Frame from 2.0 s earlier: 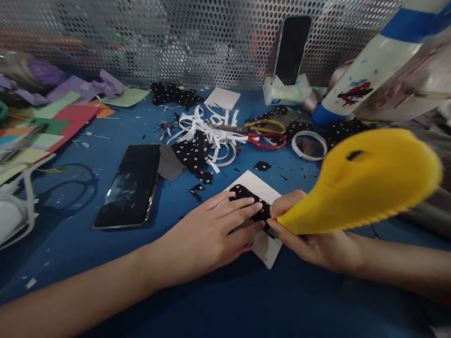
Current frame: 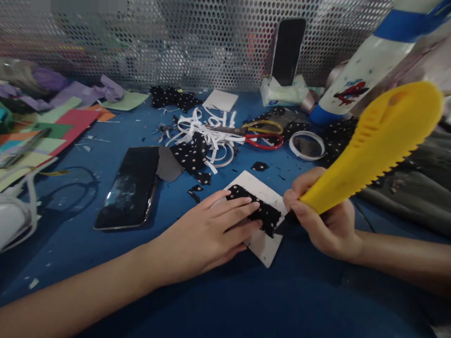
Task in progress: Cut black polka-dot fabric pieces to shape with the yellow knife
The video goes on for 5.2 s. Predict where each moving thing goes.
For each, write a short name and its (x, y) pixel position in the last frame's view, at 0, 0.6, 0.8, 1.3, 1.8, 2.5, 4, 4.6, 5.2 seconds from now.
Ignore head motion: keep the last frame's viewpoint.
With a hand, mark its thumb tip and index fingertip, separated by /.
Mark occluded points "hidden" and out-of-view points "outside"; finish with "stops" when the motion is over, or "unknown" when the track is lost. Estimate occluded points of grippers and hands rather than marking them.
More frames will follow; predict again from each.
yellow utility knife: (356, 161) (314, 168) (314, 167) (318, 169) (339, 167) (306, 172) (334, 171) (340, 176) (346, 181)
right hand: (286, 201)/(289, 200) (275, 208)/(278, 209) (276, 207)/(279, 209) (273, 210)/(276, 210) (281, 209)/(282, 207) (269, 215)/(269, 212) (272, 211)/(274, 210) unknown

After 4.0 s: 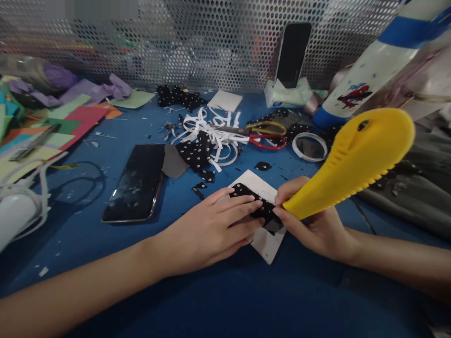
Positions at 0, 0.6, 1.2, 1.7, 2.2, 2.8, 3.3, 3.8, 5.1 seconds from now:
yellow utility knife: (338, 171) (344, 175) (349, 180) (361, 185) (348, 192) (353, 181) (371, 200) (349, 241) (404, 244)
left hand: (247, 240)/(264, 227) (249, 237)/(265, 225) (247, 240)/(263, 220) (248, 239)/(261, 222) (247, 238)/(261, 223) (246, 239)/(262, 220) (247, 238)/(259, 220) (246, 238)/(259, 218) (246, 237)/(259, 223)

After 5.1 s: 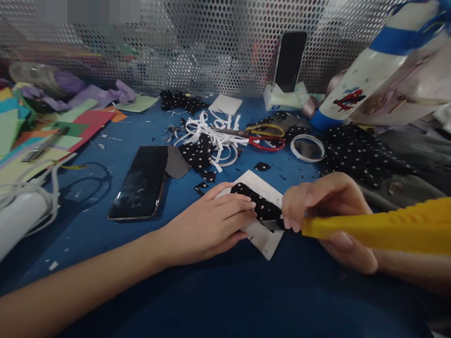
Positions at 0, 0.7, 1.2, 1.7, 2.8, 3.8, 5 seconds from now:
yellow utility knife: (384, 230) hidden hidden hidden (351, 217) (352, 241) (345, 213)
left hand: (245, 234)/(258, 220) (244, 233)/(258, 218) (244, 232)/(257, 217) (240, 229)/(255, 218) (231, 218)/(255, 208) (229, 218)/(256, 204) (230, 217)/(257, 199)

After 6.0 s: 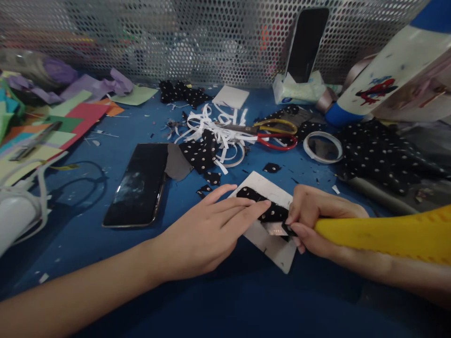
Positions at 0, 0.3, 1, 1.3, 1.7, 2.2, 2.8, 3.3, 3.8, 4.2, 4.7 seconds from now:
yellow utility knife: (381, 236) (381, 238) (380, 228) (381, 221) (377, 226) (384, 218) (387, 203) (384, 212) (389, 245) (386, 226) (381, 215)
right hand: (288, 223)/(312, 244) (290, 222)/(312, 246) (290, 221)/(316, 241) (292, 220)/(311, 237) (289, 221)/(312, 237) (299, 211)/(318, 234) (311, 202)/(315, 229) (312, 210)/(310, 230) (303, 230)/(317, 246) (308, 221)/(312, 235) (294, 217)/(303, 230)

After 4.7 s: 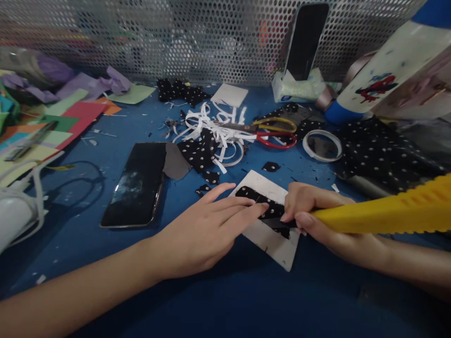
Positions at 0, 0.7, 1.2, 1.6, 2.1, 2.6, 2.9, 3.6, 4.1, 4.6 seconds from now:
yellow utility knife: (381, 214) (383, 213) (386, 211) (396, 201) (341, 176) (412, 162) (430, 167) (442, 170) outside (414, 207)
black polka-dot fabric piece: (266, 207) (267, 207) (266, 206) (268, 207) (287, 232) (301, 242) (305, 238) (283, 245) stops
white square card: (268, 218) (268, 218) (269, 216) (269, 216) (293, 240) (303, 251) (306, 242) (286, 252) stops
left hand: (233, 226)/(264, 211) (234, 225)/(265, 210) (234, 225)/(265, 210) (233, 225)/(265, 211) (236, 224)/(265, 205) (240, 226)/(264, 209) (226, 218)/(258, 206) (226, 229)/(259, 227) (248, 256)/(276, 242) (249, 257)/(277, 242)
right hand: (292, 217)/(302, 230) (295, 217)/(302, 230) (311, 213)/(308, 227) (327, 205)/(321, 227) (325, 192)/(317, 217) (348, 187)/(326, 201) (343, 197)/(325, 204) (359, 178)/(331, 196) (351, 205)/(337, 218) (328, 203)/(339, 222)

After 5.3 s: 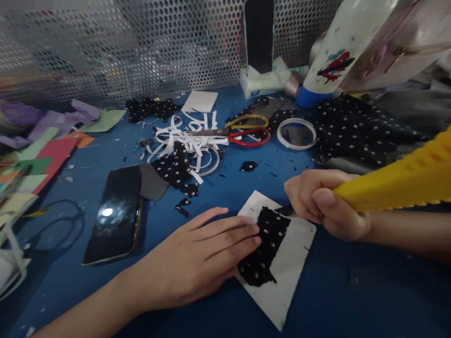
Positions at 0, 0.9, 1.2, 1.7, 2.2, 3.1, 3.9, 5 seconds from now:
yellow utility knife: (391, 184) (365, 159) (358, 149) (373, 138) (381, 136) (395, 165) (385, 141) (387, 199)
black polka-dot fabric piece: (265, 247) (263, 246) (263, 247) (266, 248) (266, 248) (266, 249) (266, 248) (251, 243)
white square card: (269, 255) (269, 255) (269, 255) (269, 255) (269, 255) (269, 255) (269, 255) (252, 262)
left hand: (234, 262)/(261, 244) (233, 263)/(261, 245) (234, 262)/(262, 244) (234, 263)/(262, 244) (251, 287)/(264, 246) (247, 282)/(264, 245) (246, 278)/(264, 245) (240, 320)/(263, 263)
right hand: (312, 197)/(317, 216) (295, 181)/(312, 205) (284, 184)/(306, 206) (301, 163)/(314, 193) (311, 162)/(319, 194) (305, 184)/(315, 208) (311, 177)/(313, 203) (285, 230)/(295, 227)

